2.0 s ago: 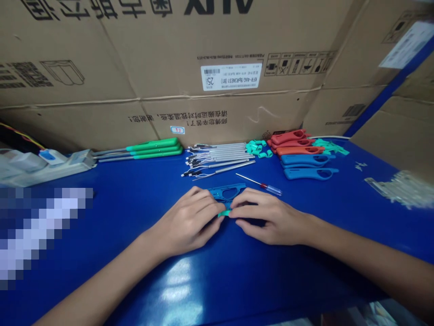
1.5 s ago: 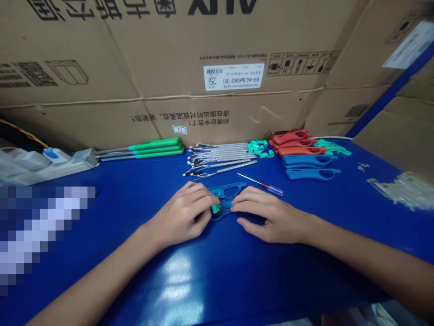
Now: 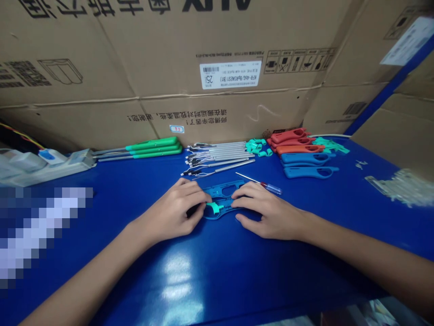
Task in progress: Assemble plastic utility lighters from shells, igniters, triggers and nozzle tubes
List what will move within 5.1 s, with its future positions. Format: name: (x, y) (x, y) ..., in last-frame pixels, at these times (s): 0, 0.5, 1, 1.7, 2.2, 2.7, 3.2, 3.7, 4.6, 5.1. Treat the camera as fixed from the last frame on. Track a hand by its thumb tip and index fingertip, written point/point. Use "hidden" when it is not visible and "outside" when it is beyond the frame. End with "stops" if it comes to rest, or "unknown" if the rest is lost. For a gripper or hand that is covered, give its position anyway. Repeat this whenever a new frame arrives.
green plastic trigger: (215, 207) (216, 207) (215, 207) (216, 209) (217, 209) (216, 209) (218, 211) (213, 212) (214, 219) (214, 219)
blue lighter shell half: (227, 207) (227, 207) (226, 207) (227, 207) (227, 208) (227, 208) (228, 210) (225, 213) (226, 219) (226, 218)
left hand: (205, 204)/(213, 206) (205, 205)/(213, 208) (204, 206)/(211, 210) (205, 206)/(213, 211) (214, 212)/(213, 211) (217, 211)/(213, 210) (216, 212)/(217, 211) (199, 193)/(200, 192) (190, 181)/(191, 178) (187, 176)/(187, 177)
right hand: (239, 216)/(231, 212) (239, 216)/(231, 212) (239, 214)/(231, 212) (239, 214)/(231, 212) (239, 214)/(231, 211) (239, 214)/(231, 212) (239, 214)/(232, 213) (240, 216)/(234, 220) (242, 222)/(240, 230) (242, 221)/(240, 229)

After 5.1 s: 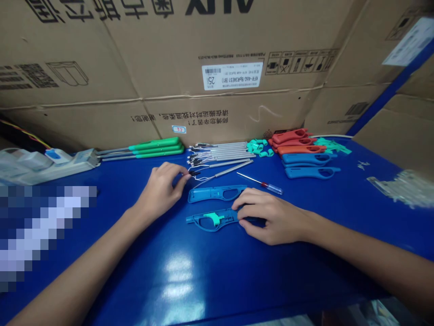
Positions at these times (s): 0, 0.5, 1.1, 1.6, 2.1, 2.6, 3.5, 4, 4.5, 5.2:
metal nozzle tube with wired igniter: (222, 172) (221, 172) (234, 182) (235, 185) (235, 183) (232, 207) (208, 184) (206, 193) (201, 197) (199, 201)
left hand: (189, 176)/(188, 177) (192, 178)/(195, 175) (211, 207)/(220, 207) (226, 227)/(227, 216) (211, 205)/(223, 198) (217, 202)/(225, 196) (190, 185)/(198, 180) (192, 191)/(201, 185) (190, 200)/(193, 202) (183, 207)/(190, 205)
right hand: (243, 221)/(241, 229) (239, 231)/(237, 226) (239, 204)/(227, 179) (241, 201)/(228, 184) (247, 200)/(228, 192) (240, 217)/(225, 220) (249, 206)/(235, 197) (248, 202)/(239, 201) (245, 206)/(235, 204) (237, 214)/(229, 213)

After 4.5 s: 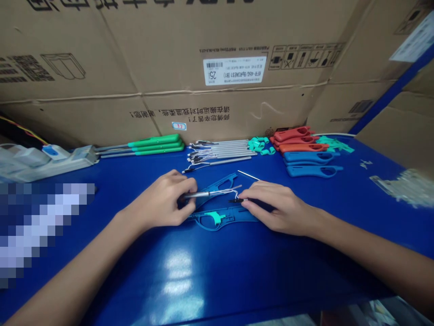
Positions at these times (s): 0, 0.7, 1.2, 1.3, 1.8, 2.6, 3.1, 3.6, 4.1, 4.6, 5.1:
metal nozzle tube with wired igniter: (202, 195) (199, 199) (197, 213) stops
left hand: (191, 198)/(194, 200) (183, 205)/(190, 203) (183, 216)/(187, 217) (184, 217)/(187, 219) (183, 222)/(186, 222) (212, 225)/(215, 214) (217, 224)/(215, 217) (215, 223)/(214, 217) (214, 224)/(211, 217) stops
right hand: (246, 204)/(236, 202) (238, 212)/(231, 211) (236, 218)/(229, 219) (236, 219)/(230, 221) (236, 219)/(229, 221) (239, 217)/(232, 219) (238, 220)/(231, 222) (236, 222)/(230, 224) (235, 223)/(228, 224) stops

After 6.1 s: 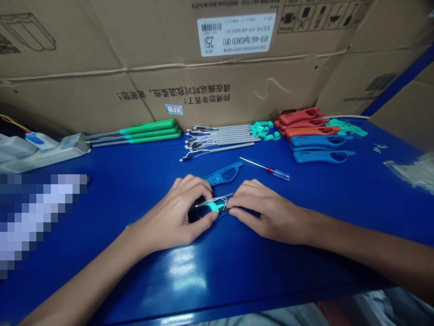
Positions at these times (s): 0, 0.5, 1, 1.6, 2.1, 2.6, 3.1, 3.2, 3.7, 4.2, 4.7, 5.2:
blue lighter shell half: (213, 178) (211, 179) (211, 179) (211, 185) (211, 184) (211, 184) (202, 184) (201, 184) (204, 181) stops
metal nozzle tube with wired igniter: (197, 205) (194, 206) (193, 207) (190, 205) (192, 206) (193, 206) (187, 207) (187, 206) (188, 201) stops
left hand: (215, 213)/(211, 206) (210, 213)/(210, 205) (211, 213)/(210, 205) (203, 205)/(207, 207) (212, 212)/(211, 205) (212, 215)/(210, 205) (193, 209)/(192, 209) (191, 207)/(191, 209) (197, 203)/(201, 197) (216, 214)/(222, 211) (215, 215)/(221, 215) (214, 214)/(221, 211)

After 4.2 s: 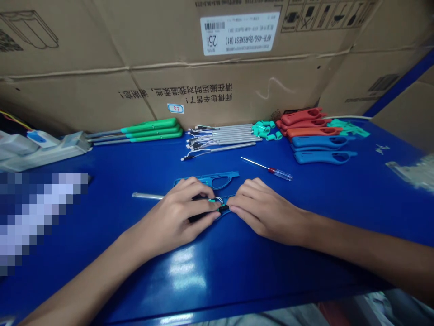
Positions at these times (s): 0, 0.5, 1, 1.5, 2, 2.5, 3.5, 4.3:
green plastic trigger: (213, 202) (212, 202) (213, 204) (212, 204) (212, 203) (217, 207) (216, 208) (221, 215)
blue lighter shell half: (226, 207) (226, 207) (226, 207) (226, 206) (225, 206) (227, 205) (229, 208) (234, 216)
metal nozzle tube with wired igniter: (193, 199) (193, 200) (193, 200) (194, 201) (194, 201) (194, 201) (197, 202) (201, 208)
left hand: (217, 213)/(223, 211) (217, 214)/(223, 215) (215, 213)/(222, 211) (214, 222)/(225, 211) (215, 220)/(226, 208) (215, 222)/(225, 207) (214, 220)/(211, 207) (218, 230)/(216, 209)
right hand: (233, 209)/(230, 212) (232, 210)/(230, 213) (234, 212)/(229, 213) (233, 212)/(228, 213) (235, 213)/(230, 217) (234, 212)/(228, 214) (236, 213)/(233, 218) (235, 226)/(231, 212)

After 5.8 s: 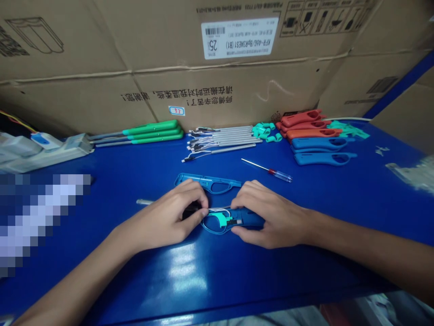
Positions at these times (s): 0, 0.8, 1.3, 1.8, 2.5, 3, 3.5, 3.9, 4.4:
left hand: (206, 210)/(205, 213) (207, 210)/(207, 215) (208, 212)/(207, 217) (207, 221)/(209, 214) (221, 226)/(216, 220) (223, 225)/(222, 218) (222, 224)/(224, 219) (209, 215)/(213, 220) (209, 214)/(215, 218)
right hand: (236, 229)/(233, 215) (235, 231)/(227, 215) (236, 231)/(228, 216) (235, 230)/(229, 215) (235, 230)/(230, 214) (236, 229)/(233, 221) (237, 228)/(231, 225) stops

